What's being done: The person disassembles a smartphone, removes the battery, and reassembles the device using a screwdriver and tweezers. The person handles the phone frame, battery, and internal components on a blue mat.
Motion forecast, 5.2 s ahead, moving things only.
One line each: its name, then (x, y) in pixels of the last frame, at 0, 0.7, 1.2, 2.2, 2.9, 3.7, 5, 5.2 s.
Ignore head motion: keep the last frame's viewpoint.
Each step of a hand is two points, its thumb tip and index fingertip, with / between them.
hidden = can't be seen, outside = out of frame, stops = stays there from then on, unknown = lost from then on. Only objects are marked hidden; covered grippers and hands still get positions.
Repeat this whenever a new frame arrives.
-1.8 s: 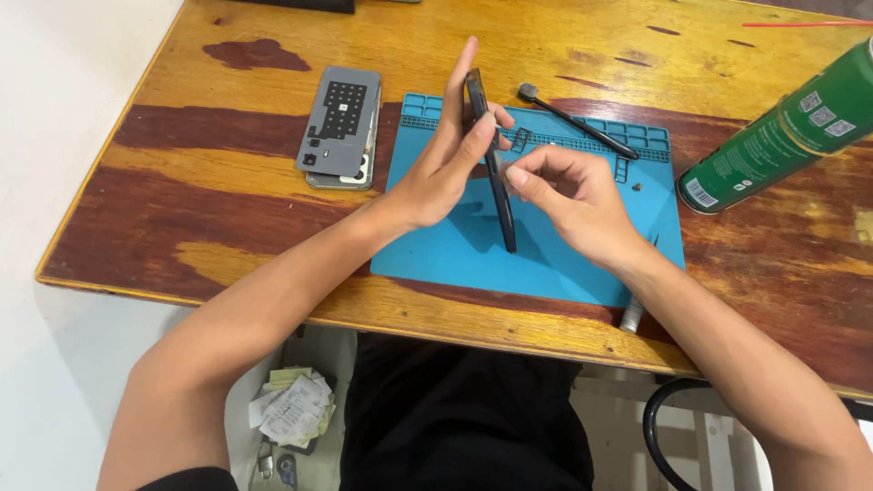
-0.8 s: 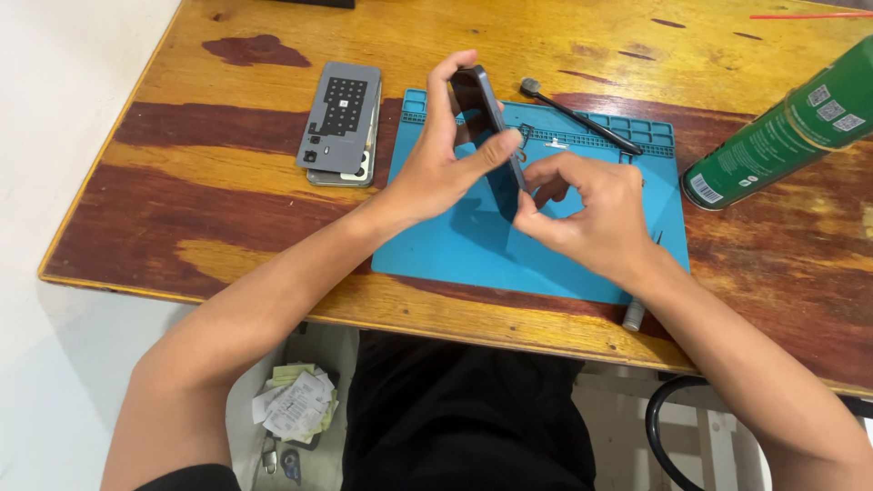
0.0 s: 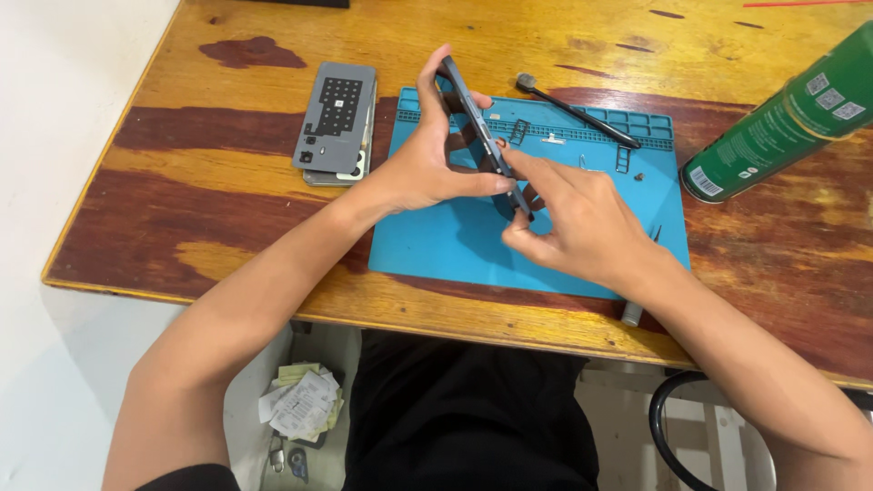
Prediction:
smartphone body with exposed battery: (482, 142) (479, 138) (479, 150) (489, 200) stops
dark phone mid-frame: (488, 136) (494, 130) (502, 124) (533, 83) (524, 126) (525, 129) (473, 160) (467, 140)
left hand: (499, 187)/(444, 52) (500, 178)/(451, 48) (483, 174)/(456, 79) (472, 238)/(452, 143) (454, 208)/(434, 75) (448, 215)/(436, 99) (438, 203)/(446, 128) (435, 198)/(437, 99)
right hand: (519, 219)/(504, 149) (520, 192)/(514, 140) (539, 161)/(534, 141) (564, 121)/(562, 105) (545, 154)/(550, 146) (549, 149)/(554, 140) (507, 202)/(501, 177) (486, 240)/(493, 230)

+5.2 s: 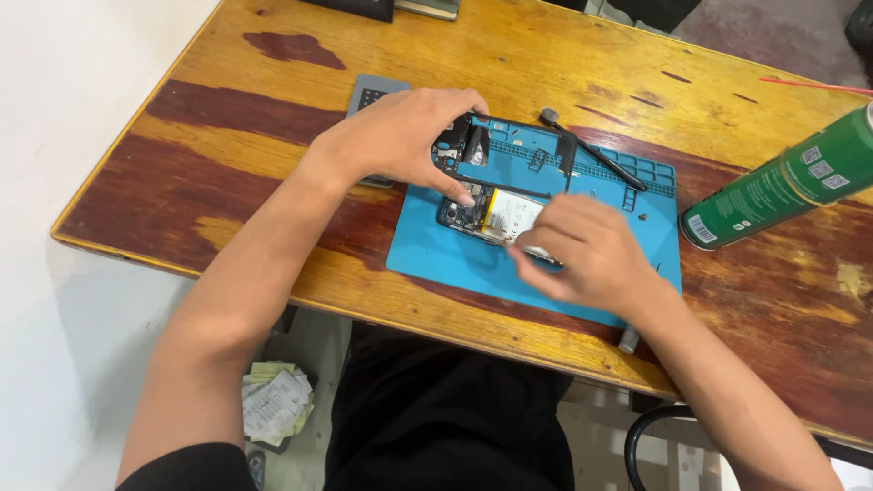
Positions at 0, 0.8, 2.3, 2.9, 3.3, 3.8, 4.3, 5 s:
dark phone mid-frame: (503, 155) (534, 177) (515, 231) (515, 227) (513, 221) (513, 199) stops
left hand: (465, 205)/(481, 114) (470, 225)/(505, 145) (467, 226)/(466, 201) (468, 224)/(468, 189) (466, 218)/(465, 181) (463, 203)/(469, 175) (461, 205)/(471, 174) (464, 205)/(482, 160)
right hand: (510, 250)/(521, 241) (505, 239)/(509, 232) (506, 248)/(508, 236) (509, 242)/(507, 233) (507, 235)/(507, 230) (509, 220)/(505, 221) stops

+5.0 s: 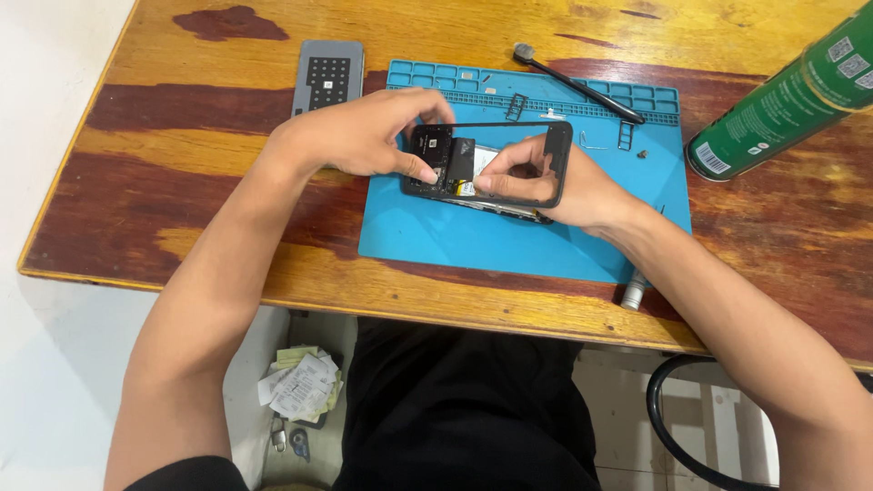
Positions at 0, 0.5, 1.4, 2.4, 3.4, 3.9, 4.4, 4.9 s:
left hand: (434, 181)/(448, 126) (441, 217)/(462, 190) (447, 215)/(460, 195) (449, 215)/(461, 192) (449, 214)/(451, 192) (448, 214)/(454, 189) (452, 218)/(458, 196) (452, 223)/(463, 204)
right hand: (480, 185)/(477, 189) (482, 183)/(477, 187) (482, 178)/(477, 186) (481, 180)/(477, 186) (553, 135)/(540, 113) (507, 229)/(499, 149) (501, 236)/(499, 150) (507, 239)/(500, 155)

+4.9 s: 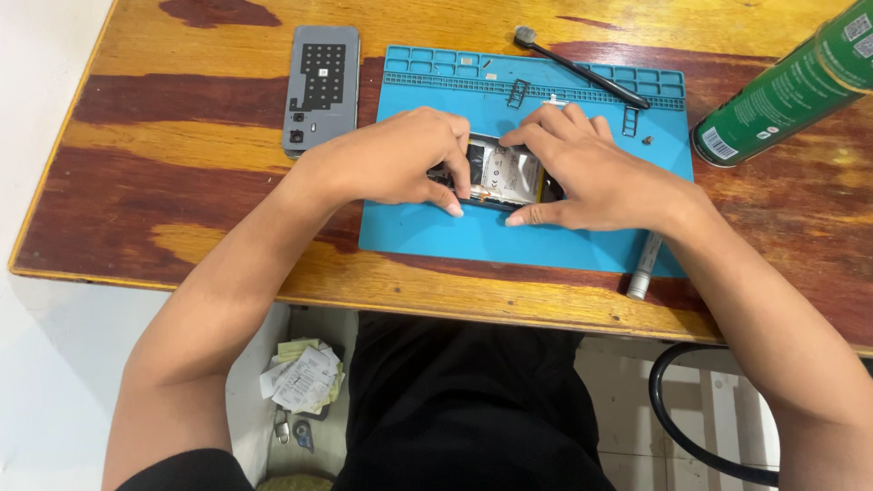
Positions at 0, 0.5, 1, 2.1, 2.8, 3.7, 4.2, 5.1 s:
smartphone body with exposed battery: (491, 169) (491, 169) (491, 169) (491, 169) (491, 169) (481, 166) (504, 134) (510, 138)
dark phone mid-frame: (491, 169) (490, 166) (490, 163) (484, 157) (487, 151) (487, 157) (509, 129) (517, 131)
left hand: (455, 217)/(466, 196) (453, 213)/(458, 196) (450, 203)/(458, 186) (435, 192)/(460, 115) (432, 188)/(462, 108) (449, 98)/(427, 127) (444, 74)/(457, 108) (495, 150)/(490, 126)
right hand: (512, 232)/(503, 146) (506, 227)/(510, 135) (503, 217)/(507, 131) (513, 210)/(507, 124) (518, 202)/(511, 117) (520, 181)/(522, 122) (566, 91)/(549, 111) (555, 106)/(555, 136)

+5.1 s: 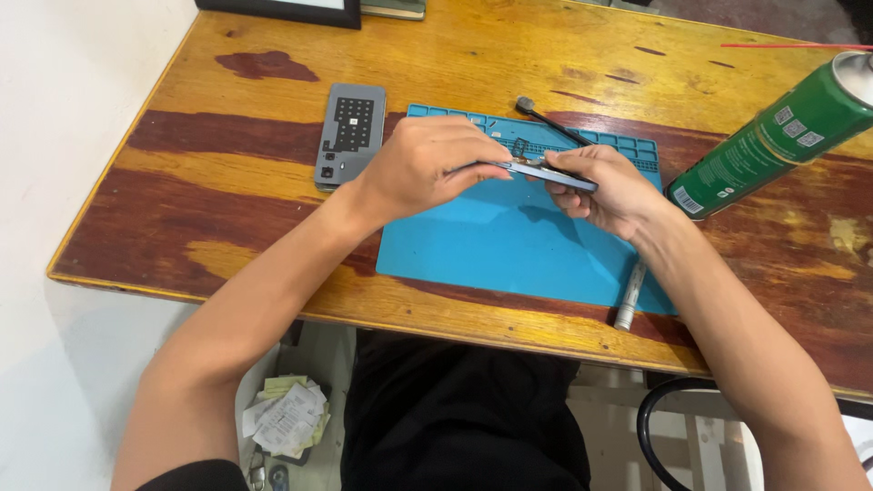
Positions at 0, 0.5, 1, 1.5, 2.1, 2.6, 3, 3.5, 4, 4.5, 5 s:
smartphone body with exposed battery: (521, 168) (520, 152) (516, 150) (508, 150) (497, 167) (497, 162) (493, 175) (497, 166) (504, 163) (514, 177) (524, 172)
dark phone mid-frame: (521, 169) (519, 153) (515, 151) (507, 143) (498, 149) (497, 161) (492, 178) (496, 163) (504, 155) (513, 173) (522, 169)
left hand: (506, 180)/(503, 160) (507, 162)/(499, 142) (499, 158)/(493, 138) (490, 148)/(486, 126) (487, 152)/(486, 137) (483, 179)/(484, 149) (464, 185)/(463, 166) (473, 167)/(474, 150) (493, 159)/(497, 140) (511, 174)/(526, 156) (514, 173)/(521, 153)
right hand: (551, 154)/(550, 178) (548, 169)/(555, 126) (542, 176)/(547, 137) (553, 161)/(560, 141) (544, 162)/(546, 154) (544, 179)/(547, 162) (540, 208)/(544, 186) (543, 191)/(554, 172) (540, 170)/(556, 155) (517, 183)/(539, 166) (526, 192)/(549, 167)

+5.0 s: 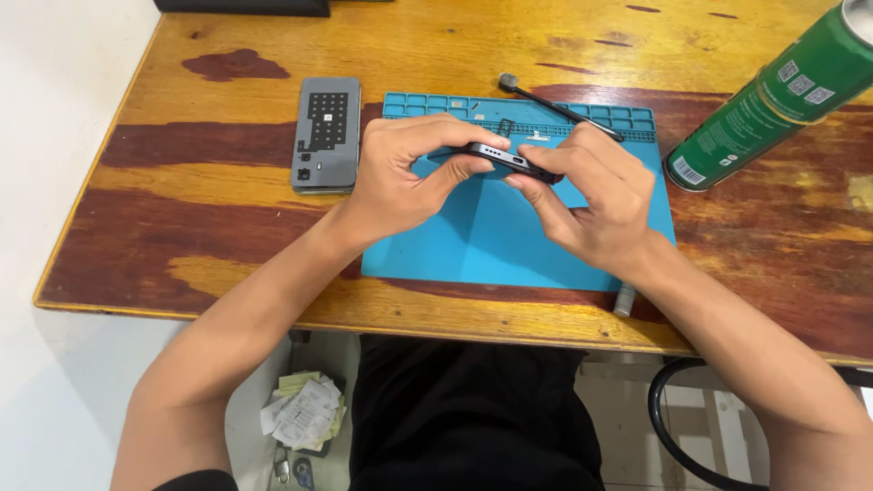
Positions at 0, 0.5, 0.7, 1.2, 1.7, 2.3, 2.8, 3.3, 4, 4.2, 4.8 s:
smartphone body with exposed battery: (499, 161) (499, 147) (497, 147) (497, 148) (498, 147) (500, 147) (496, 149) (494, 148) (481, 172) (482, 179) (482, 186)
dark phone mid-frame: (499, 157) (500, 140) (499, 140) (497, 146) (498, 137) (499, 135) (496, 145) (494, 143) (482, 173) (482, 179) (482, 186)
left hand: (490, 162)/(495, 140) (478, 152)/(485, 128) (480, 140)/(487, 121) (492, 191)/(487, 110) (475, 156)/(476, 128) (474, 144)/(474, 127) (474, 153)/(471, 137) (474, 153)/(469, 119) (464, 200)/(466, 135) (452, 224)/(465, 133) (460, 192)/(451, 151)
right hand: (507, 180)/(529, 152) (531, 152)/(531, 135) (532, 151)/(538, 138) (542, 140)/(541, 121) (544, 155)/(538, 121) (541, 156)/(532, 117) (527, 158)/(523, 140) (521, 162)/(489, 142) (511, 194)/(504, 153) (513, 218)/(513, 190) (514, 230)/(523, 166)

